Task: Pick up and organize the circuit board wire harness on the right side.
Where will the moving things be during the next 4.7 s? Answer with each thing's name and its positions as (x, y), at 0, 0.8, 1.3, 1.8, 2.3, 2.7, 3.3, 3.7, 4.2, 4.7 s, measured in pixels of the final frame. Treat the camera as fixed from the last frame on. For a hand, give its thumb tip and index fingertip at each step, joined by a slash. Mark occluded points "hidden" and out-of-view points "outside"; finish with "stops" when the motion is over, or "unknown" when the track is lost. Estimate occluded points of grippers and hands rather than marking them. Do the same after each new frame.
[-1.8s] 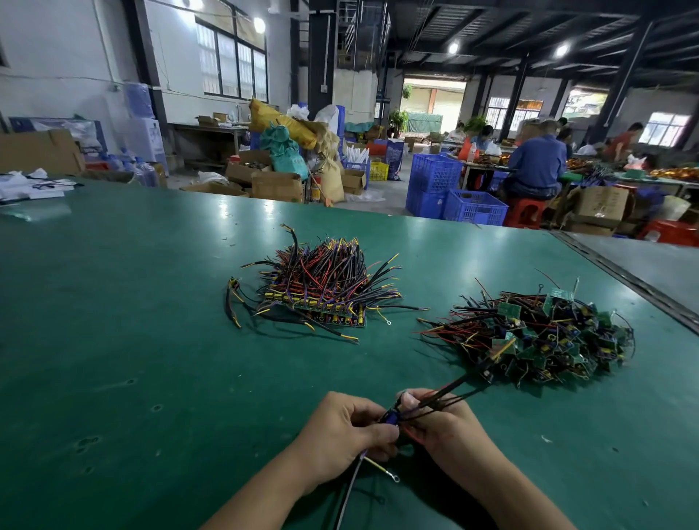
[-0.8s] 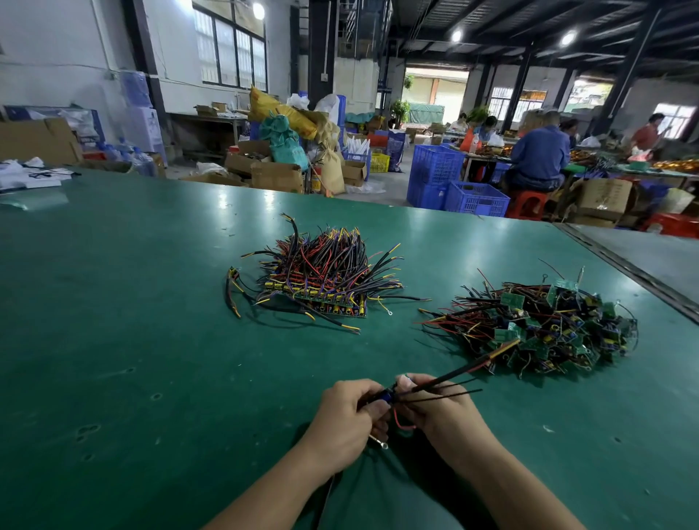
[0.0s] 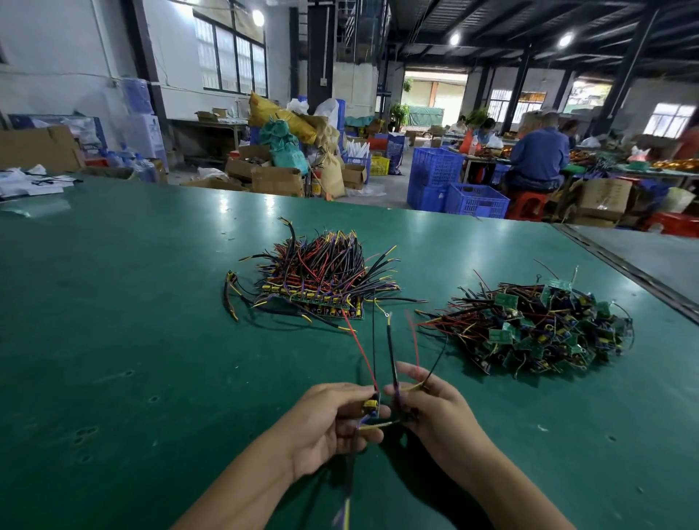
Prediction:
small wired circuit board pair: (384, 409) (385, 405) (396, 418) (406, 425) (387, 414) (351, 410) (353, 408) (368, 400) (357, 399) (467, 299)
left hand: (376, 394)/(379, 400) (373, 388)/(379, 401) (386, 395)/(376, 412) (397, 418)/(377, 409) (426, 433)/(406, 378) (325, 341)/(335, 365) (305, 338)/(324, 356) (325, 344)/(345, 354) (308, 340)/(327, 350) (347, 352)/(352, 370)
right hand: (396, 397)/(389, 372) (387, 397)/(391, 377) (387, 398)/(384, 392) (381, 390)/(390, 390) (361, 418)/(357, 403) (338, 434)/(363, 429) (344, 424)/(338, 395) (356, 415)/(351, 382) (356, 421)/(355, 395) (456, 308)/(455, 292)

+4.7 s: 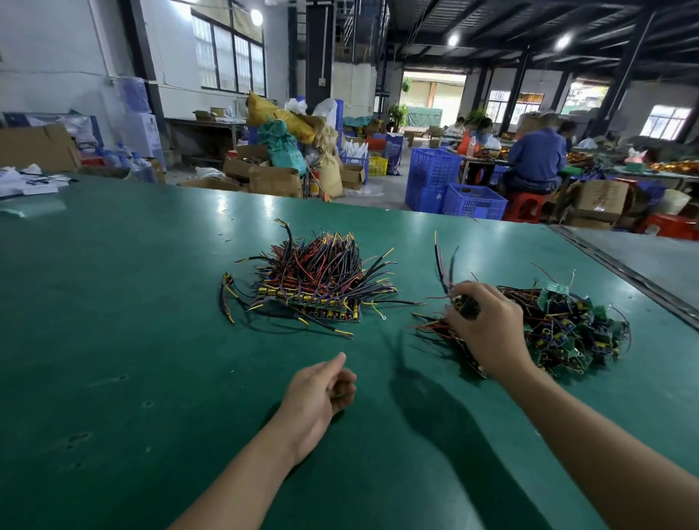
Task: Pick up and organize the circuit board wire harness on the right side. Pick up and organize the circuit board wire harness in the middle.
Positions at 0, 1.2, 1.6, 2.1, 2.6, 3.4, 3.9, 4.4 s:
circuit board panel with wires: (313, 274) (313, 274) (313, 274) (309, 275) (301, 259) (298, 252) (339, 212) (345, 352)
left hand: (343, 356)/(348, 375) (359, 373)/(359, 376) (336, 357)/(336, 356) (313, 339)/(320, 356) (311, 337)/(320, 363) (321, 341)/(340, 354) (307, 336)/(332, 349) (265, 326)/(308, 332)
right hand: (452, 312)/(451, 296) (402, 352)/(405, 327) (352, 317)/(348, 311) (340, 298)/(343, 305) (324, 261)/(328, 266) (316, 251)/(317, 251) (367, 220)/(368, 223) (392, 381)/(389, 375)

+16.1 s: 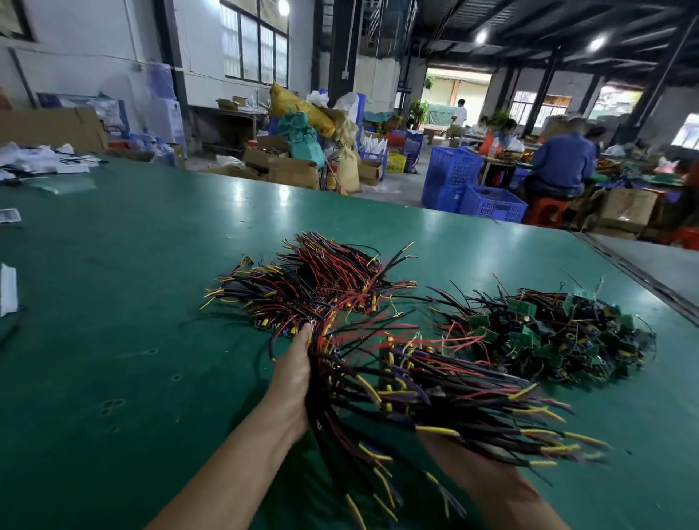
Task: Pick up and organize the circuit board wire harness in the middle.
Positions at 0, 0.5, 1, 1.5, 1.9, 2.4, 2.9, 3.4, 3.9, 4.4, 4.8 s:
circuit board strip with wires: hidden hidden hidden (318, 317) (346, 330) (391, 365) (369, 374) (358, 377) (361, 377) (357, 375) (322, 378)

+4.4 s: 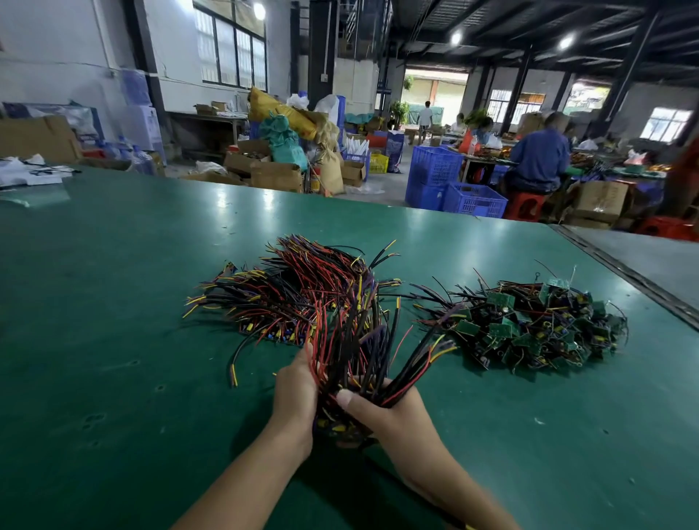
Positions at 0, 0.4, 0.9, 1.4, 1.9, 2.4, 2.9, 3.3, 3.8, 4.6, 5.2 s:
circuit board strip with wires: (342, 374) (308, 379) (271, 351) (291, 352) (344, 371) (351, 386) (369, 387) (375, 387) (365, 389) (365, 379) (350, 381)
short circuit board strip with wires: hidden (376, 389) (404, 386) (399, 391) (433, 391) stops
left hand: (310, 342)/(345, 353) (287, 343)/(313, 351) (235, 313)/(279, 327) (260, 320)/(293, 328) (315, 334)/(338, 370) (320, 338)/(346, 369) (351, 349)/(365, 365) (366, 349)/(367, 377) (355, 346)/(350, 381) (343, 350)/(354, 383) (317, 336)/(320, 394)
right hand: (337, 396)/(336, 378) (386, 358)/(359, 376) (412, 350)/(419, 402) (426, 390)/(400, 380) (335, 395)/(339, 401) (360, 392)/(344, 384) (340, 424)/(367, 350) (340, 427)/(359, 356) (362, 406)/(354, 369) (350, 391)/(348, 372) (334, 402)/(345, 404)

